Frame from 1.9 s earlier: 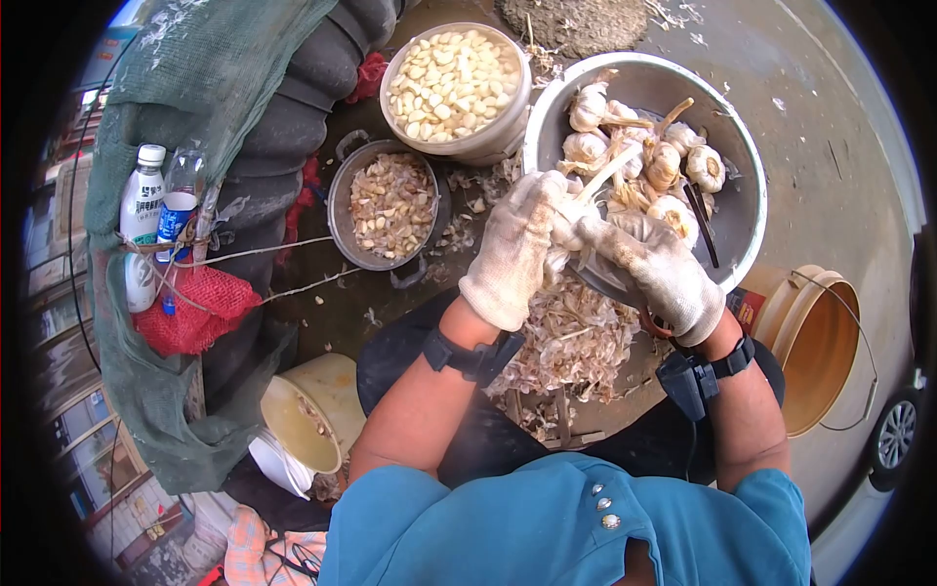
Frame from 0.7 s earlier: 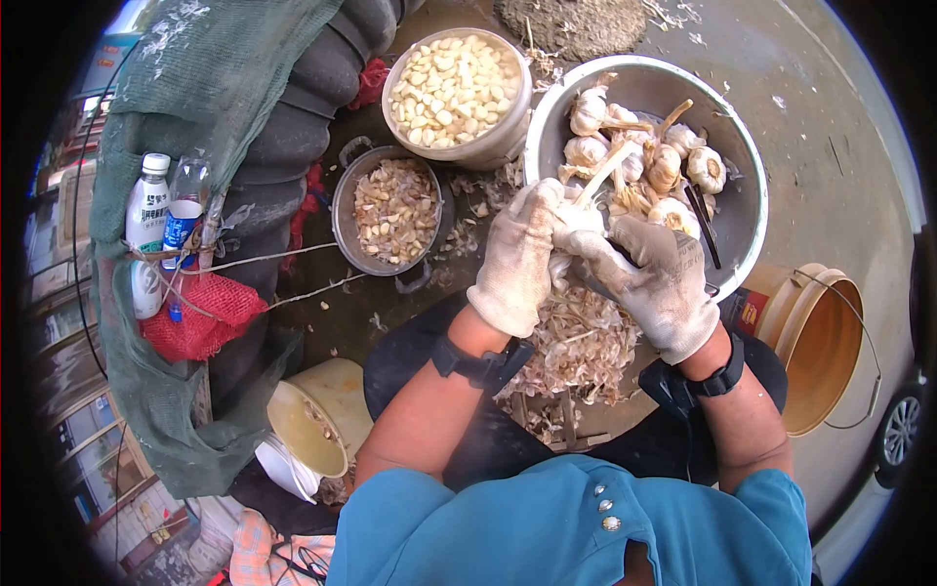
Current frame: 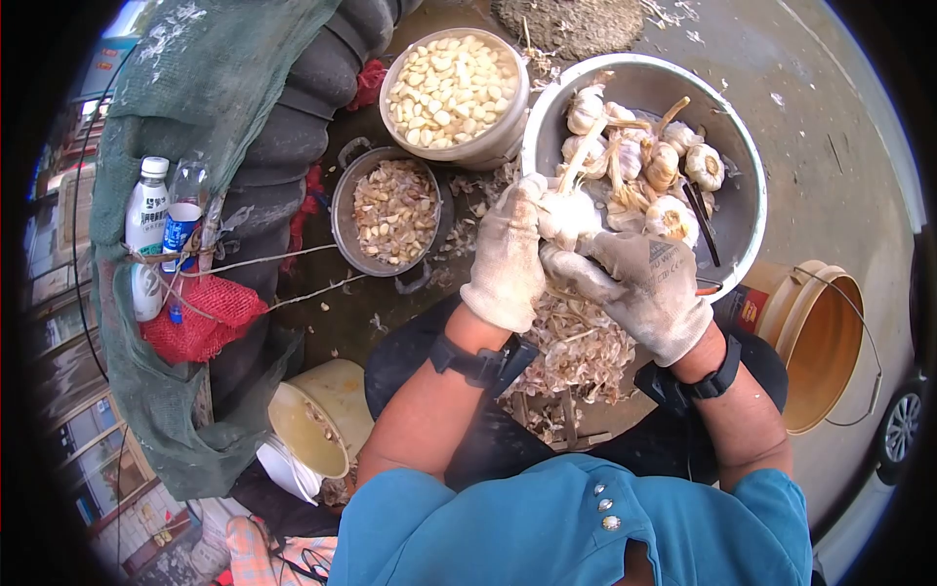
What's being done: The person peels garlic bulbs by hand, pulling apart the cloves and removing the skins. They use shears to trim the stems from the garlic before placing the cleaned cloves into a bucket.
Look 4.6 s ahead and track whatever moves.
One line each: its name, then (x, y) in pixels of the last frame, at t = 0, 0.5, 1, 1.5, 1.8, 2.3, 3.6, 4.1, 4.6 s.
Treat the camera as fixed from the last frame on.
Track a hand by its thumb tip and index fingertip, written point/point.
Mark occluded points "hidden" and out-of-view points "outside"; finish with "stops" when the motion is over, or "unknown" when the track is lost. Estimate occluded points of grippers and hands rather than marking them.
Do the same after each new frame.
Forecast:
garlic bulb with long stem: (568, 217) (548, 216) (554, 221) (548, 217) (543, 230) (596, 227) (579, 231) (563, 231) (541, 222)
orange-handled shears: (704, 290) (712, 283) (707, 274) (691, 292) (677, 294) (650, 297) hidden hidden (692, 301)
left hand: (525, 181)/(560, 185) (519, 181)/(544, 172) (522, 177)/(572, 183) (525, 166)/(565, 172) (514, 164)/(575, 189) (557, 177)/(604, 188) (557, 188)/(582, 208) (533, 176)/(572, 192) (497, 165)/(560, 179)
right hand: (568, 269)/(598, 270) (585, 279)/(601, 264) (590, 261)/(609, 240) (563, 311)/(584, 292) (610, 243)/(616, 219) (619, 212)/(608, 205) (589, 262)/(585, 234) (575, 280)/(578, 268) (559, 333)/(575, 310)

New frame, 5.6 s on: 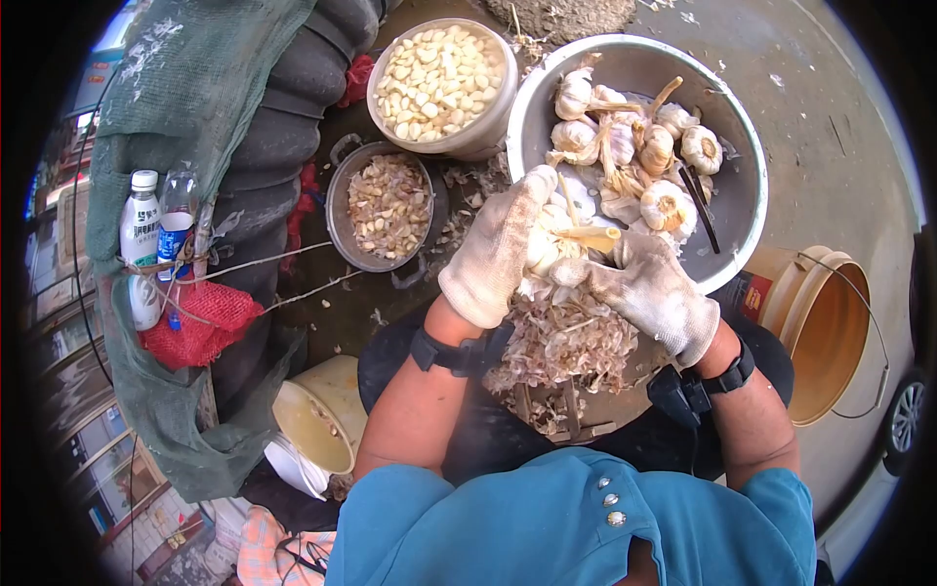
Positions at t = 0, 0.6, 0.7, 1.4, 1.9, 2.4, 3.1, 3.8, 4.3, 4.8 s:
garlic bulb with long stem: (552, 240) (566, 226) (566, 225) (548, 227) (553, 221) (565, 238) (524, 199) (549, 232) (545, 250) (552, 258)
orange-handled shears: hidden hidden hidden hidden hidden hidden (674, 269) hidden hidden (698, 279)
left hand: (536, 177)/(569, 203) (559, 187)/(573, 186) (554, 187)/(571, 191) (566, 218)/(563, 195) (531, 181)/(554, 188) (530, 184)/(570, 191) (518, 172)/(530, 149) (546, 197)/(566, 195) (530, 179)/(561, 215) (561, 200)/(572, 238)
right hand: (578, 269)/(569, 243) (582, 253)/(564, 248) (577, 255)/(564, 250) (552, 299)/(583, 281) (595, 232)/(598, 208) (593, 197)/(591, 176) (634, 169)/(635, 171) (614, 219)/(606, 211) (585, 258)/(583, 238) (566, 300)/(578, 272)

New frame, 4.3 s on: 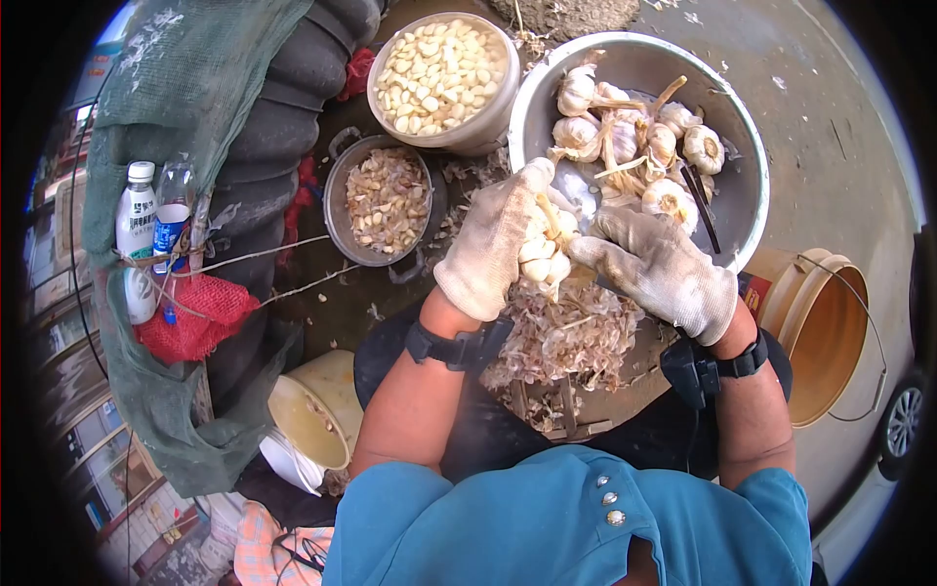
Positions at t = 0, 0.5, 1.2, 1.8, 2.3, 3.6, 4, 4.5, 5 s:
garlic bulb with long stem: (546, 246) (553, 254) (571, 224) (558, 220) (542, 210) (562, 238) (549, 230) (528, 218) (545, 234)
left hand: (532, 174)/(563, 211) (564, 196)/(573, 234) (558, 184)/(582, 196) (539, 187)/(565, 185) (545, 184)/(551, 174) (550, 181)/(580, 214) (526, 164)/(565, 193) (494, 150)/(548, 175) (514, 159)/(570, 186)
right hand: (587, 254)/(585, 235) (568, 297)/(579, 268) (570, 255)/(567, 244) (563, 275)/(598, 275) (597, 244)/(604, 229) (575, 271)/(573, 256) (557, 302)/(580, 282) (590, 266)/(589, 244) (606, 253)/(585, 220)

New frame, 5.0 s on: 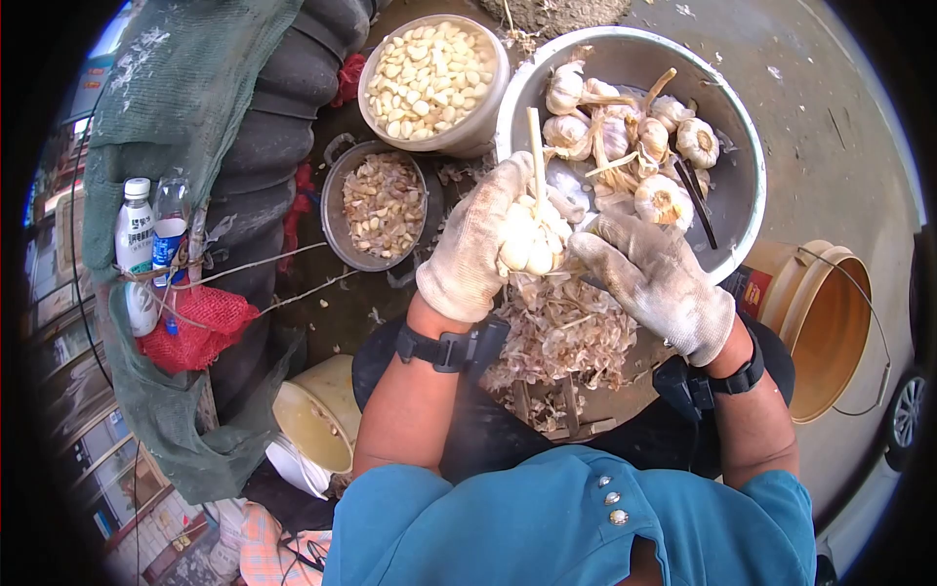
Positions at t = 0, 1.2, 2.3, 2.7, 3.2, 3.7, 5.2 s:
garlic bulb with long stem: (533, 237) (514, 233) (534, 269) (558, 219) (551, 213) (522, 203) (495, 192)
orange-handled shears: hidden hidden hidden (644, 327) hidden hidden (707, 228)
left hand: (498, 162)/(557, 188) (496, 163)/(541, 176) (544, 191)/(567, 230) (528, 174)/(574, 173) (518, 171)/(549, 176) (484, 154)/(535, 156) (489, 159)/(497, 138)
right hand: (593, 255)/(572, 221) (602, 255)/(585, 238) (566, 305)/(557, 284) (596, 232)/(592, 250) (542, 297)/(553, 278) (598, 237)/(607, 230) (577, 182)/(553, 246)

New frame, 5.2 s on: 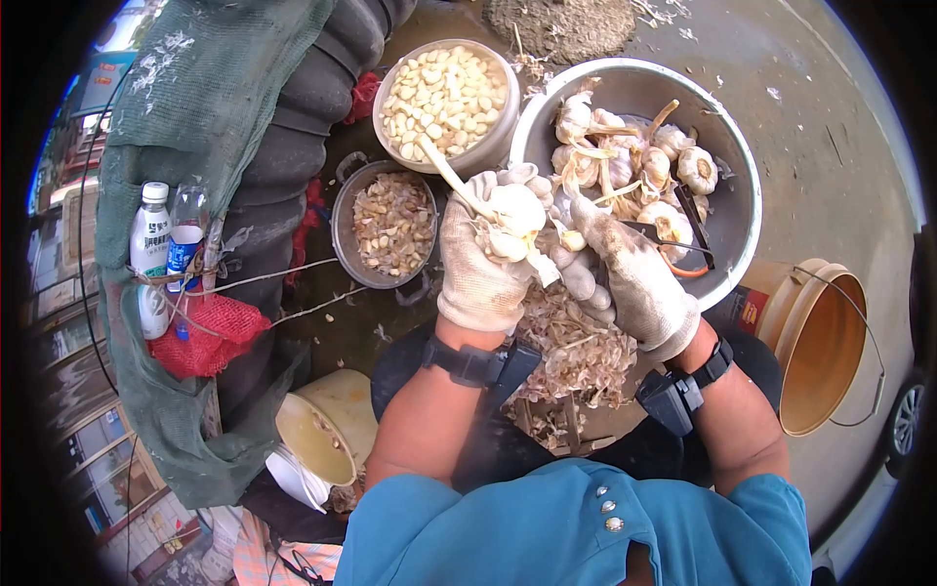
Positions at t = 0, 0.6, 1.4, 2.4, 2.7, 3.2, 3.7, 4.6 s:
garlic bulb with long stem: (511, 220) (551, 260) (553, 281) (561, 278) (559, 285) (556, 266) (540, 271) (576, 434)
garlic clove: (571, 239) (603, 235) (583, 241) (587, 228) (582, 233) (596, 219) (633, 226) hidden
left hand: (507, 189)/(514, 169) (579, 246)/(582, 221) (570, 235)/(579, 236) (576, 241)/(581, 238) (578, 244)/(583, 224) (547, 215)/(575, 223) (518, 233)/(553, 215) (586, 431)/(600, 388)
right hand: (586, 212)/(563, 270) (605, 237)/(598, 188) (601, 244)/(579, 218) (598, 226)/(591, 236) (589, 244)/(587, 242) (613, 217)/(591, 215) (661, 226)/(633, 215) (648, 471)/(640, 451)

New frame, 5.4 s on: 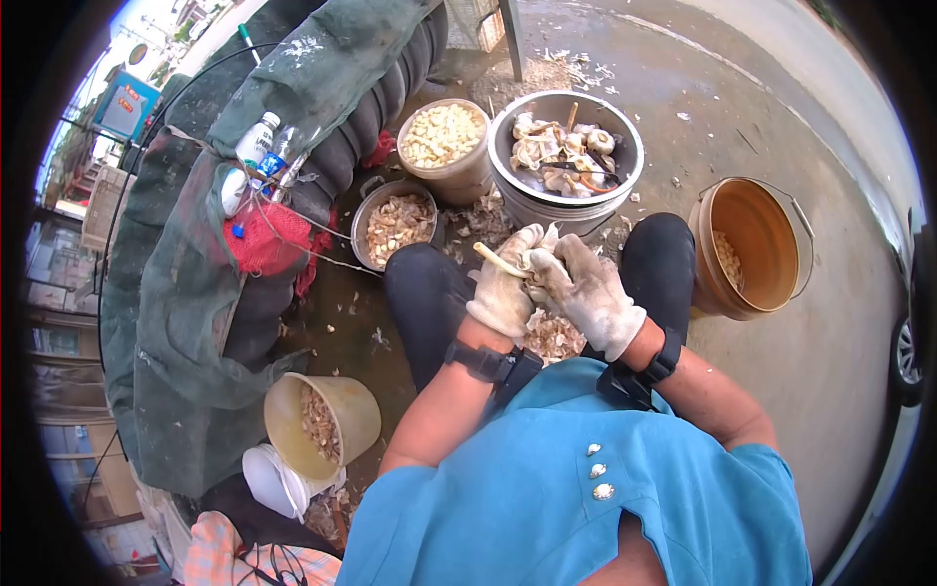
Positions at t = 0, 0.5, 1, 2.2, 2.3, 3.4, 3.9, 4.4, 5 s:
garlic bulb with long stem: (536, 274) (531, 279) (537, 295) (559, 300) (559, 301) (522, 267) (542, 262) (549, 262) (552, 272)
garlic clove: hidden (556, 262) (582, 241) (560, 238) (562, 238) (582, 242) hidden hidden hidden
left hand: (545, 246)/(551, 234) (514, 237)/(532, 237) (533, 244)/(546, 251) (574, 262)/(565, 263) (575, 263)/(567, 266) (511, 234)/(528, 237) (540, 231)/(554, 239) (562, 268)/(562, 256) (564, 253)/(573, 253)
right hand: (535, 267)/(549, 266) (562, 245)/(550, 260) (592, 219)/(578, 249) (571, 237)/(561, 235) (576, 234)/(564, 234) (589, 239)/(573, 234) (743, 198)/(706, 196) (554, 278)/(573, 267) (579, 246)/(570, 265)

